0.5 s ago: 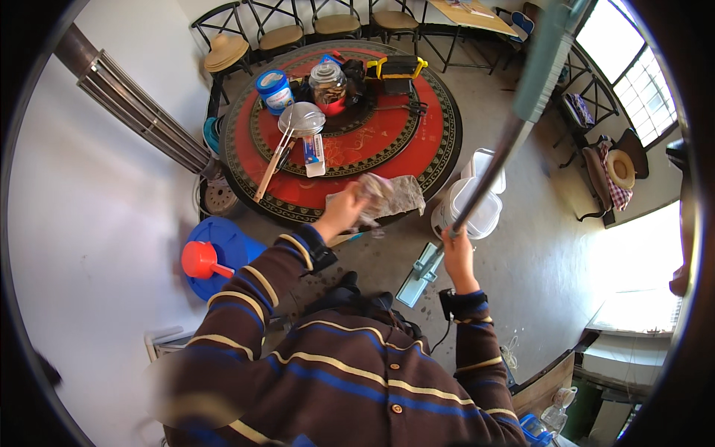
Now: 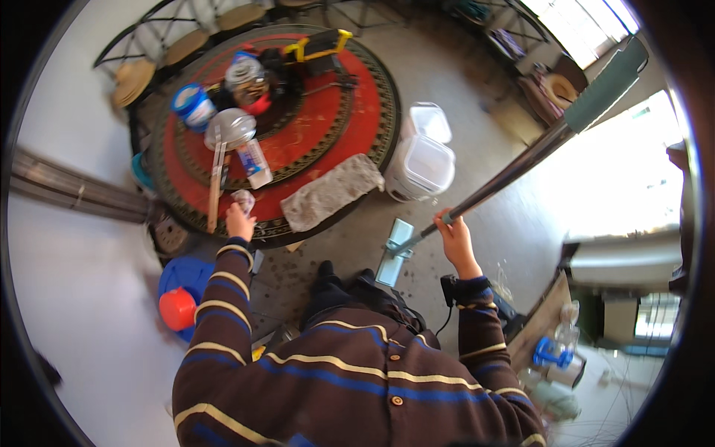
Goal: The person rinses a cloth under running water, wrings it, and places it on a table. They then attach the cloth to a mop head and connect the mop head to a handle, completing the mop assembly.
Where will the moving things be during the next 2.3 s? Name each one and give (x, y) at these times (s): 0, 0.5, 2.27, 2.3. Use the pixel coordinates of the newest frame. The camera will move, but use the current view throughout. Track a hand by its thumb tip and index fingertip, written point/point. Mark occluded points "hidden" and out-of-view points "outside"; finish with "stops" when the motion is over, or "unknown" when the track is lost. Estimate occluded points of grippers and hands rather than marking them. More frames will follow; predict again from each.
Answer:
flat mop with metal pole and teal head: (492, 188) (535, 213) (591, 133) (591, 131)
checkered cloth: (242, 201) (268, 217) hidden hidden
left hand: (253, 218)/(240, 207) (359, 201)/(354, 175) (583, 154)/(583, 152) (584, 153)/(584, 151)
right hand: (439, 221)/(441, 216) (476, 226)/(480, 221) (605, 215)/(606, 209) (605, 213)/(606, 207)

